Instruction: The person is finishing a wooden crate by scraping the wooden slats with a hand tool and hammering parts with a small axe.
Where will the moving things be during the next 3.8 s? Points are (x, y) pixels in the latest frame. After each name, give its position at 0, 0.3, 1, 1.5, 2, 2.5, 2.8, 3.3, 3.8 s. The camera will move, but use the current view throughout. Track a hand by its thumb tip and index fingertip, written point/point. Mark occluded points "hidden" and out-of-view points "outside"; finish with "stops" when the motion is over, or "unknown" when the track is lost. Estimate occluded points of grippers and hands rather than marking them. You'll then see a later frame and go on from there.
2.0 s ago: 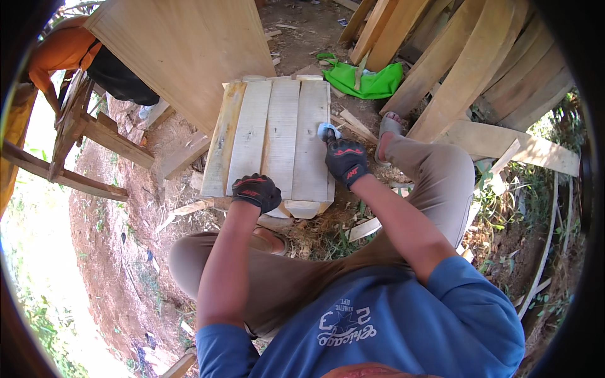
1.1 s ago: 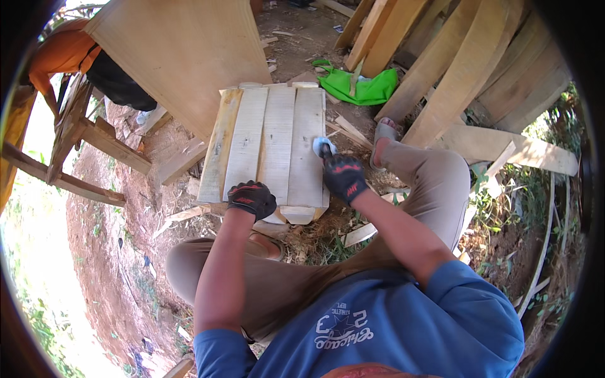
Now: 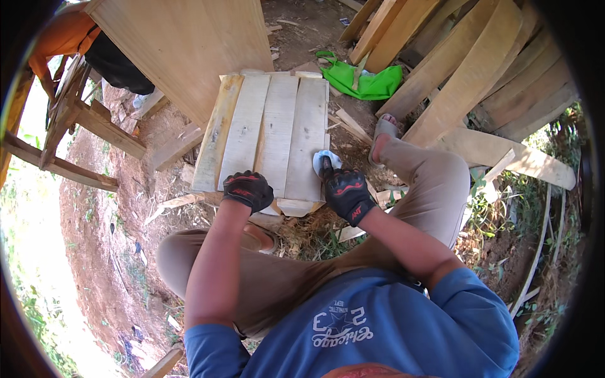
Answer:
blue-backed red sandpaper piece: (326, 162) (325, 153) (327, 144) (312, 115) (314, 127) (315, 108) (318, 134) (317, 114) (319, 101)
left hand: (264, 190)/(256, 190) (265, 190)/(256, 189) (269, 192)/(259, 191) (268, 191)/(259, 189) (264, 197)/(255, 196) (273, 174)/(263, 177) stops
right hand: (331, 176)/(329, 166) (330, 170)/(329, 154) (341, 157)/(338, 146) (340, 136)/(322, 117) (317, 126)/(329, 119) (319, 108)/(336, 123) (320, 130)/(339, 139) (319, 112)/(332, 128) (324, 98)/(331, 105)

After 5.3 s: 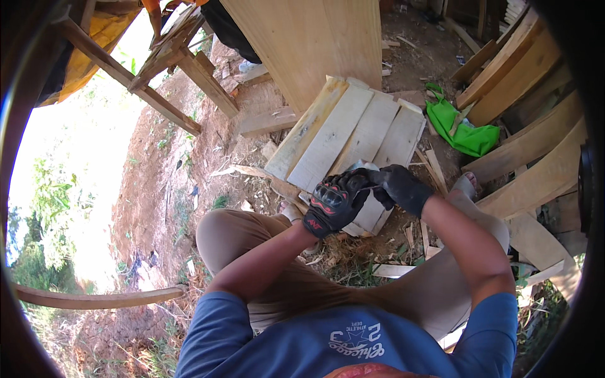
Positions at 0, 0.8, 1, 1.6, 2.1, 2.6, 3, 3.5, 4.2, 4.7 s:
blue-backed red sandpaper piece: (362, 170) (278, 142) (279, 137) hidden hidden hidden hidden hidden hidden (222, 297)
left hand: (365, 195)/(367, 179) (283, 154)/(283, 141) (288, 147)/(287, 138) (303, 139)/(305, 131) (292, 156)/(295, 145) (293, 137)/(294, 132) (296, 151)/(298, 141) (292, 132)/(294, 130) (210, 127)/(201, 118) (211, 289)/(211, 287)
right hand: (369, 171)/(375, 190) (405, 148)/(413, 146) (399, 152)/(407, 144) (379, 166)/(385, 140) (380, 164)/(385, 138) (379, 164)/(385, 139) (379, 162)/(384, 138) (381, 164)/(385, 139) (396, 158)/(392, 136) (399, 151)/(392, 132)

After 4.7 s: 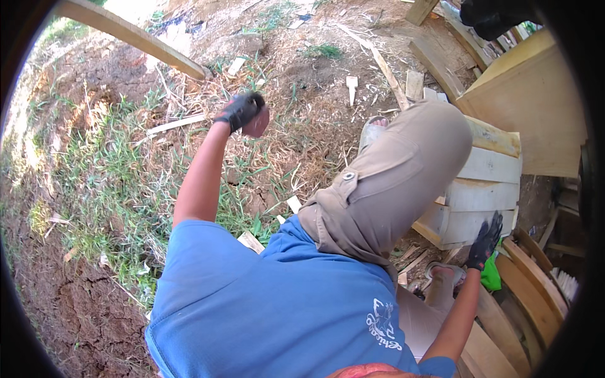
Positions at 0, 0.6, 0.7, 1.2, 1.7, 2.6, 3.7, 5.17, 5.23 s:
blue-backed red sandpaper piece: (256, 122) hidden hidden hidden hidden (347, 52) hidden hidden hidden
small wooden-handled axe: hidden hidden hidden hidden (362, 314) (407, 375) (495, 169) (521, 191) (509, 181)
left hand: (256, 105)/(257, 103) (222, 133)/(200, 125) (237, 145)/(216, 137) (316, 159)/(312, 159) (359, 151)/(352, 148) (357, 50)/(348, 45) (481, 102)/(478, 101) (467, 118)/(463, 119) (467, 117)/(463, 119)
right hand: (486, 223)/(498, 212) (489, 230)/(498, 222) (487, 227)/(496, 220) (479, 330)/(486, 327) (353, 328)/(342, 332) (398, 361)/(400, 359) (474, 190)/(479, 200) (492, 200)/(494, 209) (484, 197)/(487, 207)

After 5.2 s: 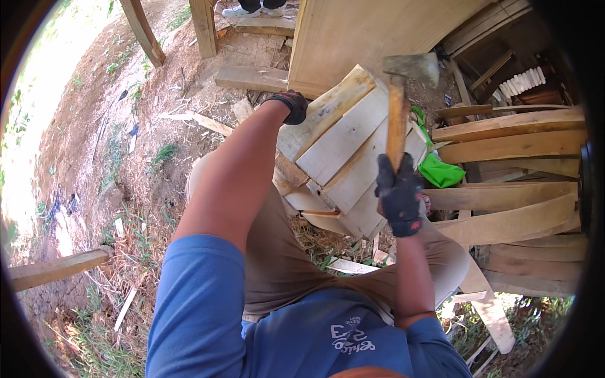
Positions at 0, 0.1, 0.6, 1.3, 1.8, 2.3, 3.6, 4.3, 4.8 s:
blue-backed red sandpaper piece: hidden hidden hidden hidden (293, 92) (349, 133) (281, 104) (292, 128) hidden
small wooden-handled axe: (396, 128) (377, 131) (370, 126) (459, 209) (403, 239) (372, 193) (359, 184) (363, 189) (363, 189)
left hand: (295, 115)/(295, 116) (295, 114)/(295, 116) (295, 115)/(295, 115) (286, 109)/(286, 109) (291, 91)/(295, 70) (347, 131)/(345, 103) (282, 114)/(279, 109) (288, 142)/(290, 128) (306, 115)/(308, 106)
right hand: (375, 165)/(386, 166) (366, 168)/(378, 169) (359, 164)/(374, 167) (436, 229)/(435, 231) (385, 274)/(386, 270) (373, 210)/(389, 200) (367, 183)/(376, 174) (364, 175)/(374, 167) (365, 170)/(374, 161)

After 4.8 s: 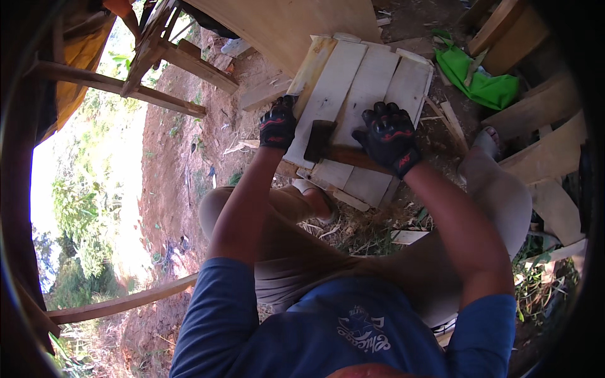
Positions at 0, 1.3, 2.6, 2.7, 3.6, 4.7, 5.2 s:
blue-backed red sandpaper piece: hidden (287, 110) (246, 120) (248, 119) (268, 115) (277, 109) (287, 89)
left hand: (289, 110)/(291, 100) (287, 127)/(289, 116) (239, 103)/(242, 97) (241, 107)/(240, 99) (270, 128)/(270, 123) (284, 119)/(285, 111) (296, 99)/(294, 95)
right hand: (360, 133)/(370, 119) (362, 129)/(376, 121) (389, 146)/(385, 131) (388, 146)/(384, 130) (383, 150)/(385, 133) (368, 141)/(372, 130) (367, 141)/(373, 127)

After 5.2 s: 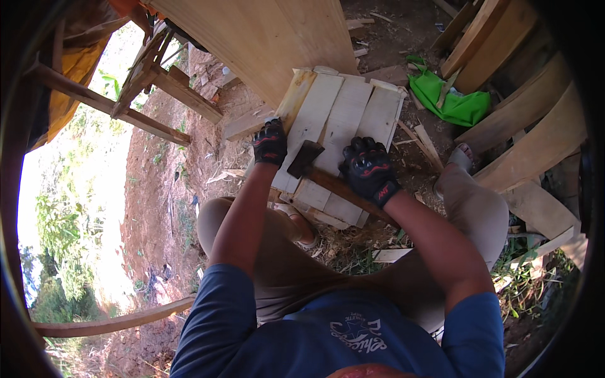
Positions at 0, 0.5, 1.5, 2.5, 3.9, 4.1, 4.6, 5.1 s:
blue-backed red sandpaper piece: (271, 120) (252, 156) (252, 171) (243, 179) (264, 179) (252, 180) (247, 182) (273, 186)
left hand: (279, 129)/(277, 126) (260, 171)/(260, 162) (265, 182)/(263, 174) (250, 190)/(246, 183) (275, 189)/(272, 188) (268, 189)/(265, 188) (263, 192)/(261, 190) (282, 194)/(278, 192)

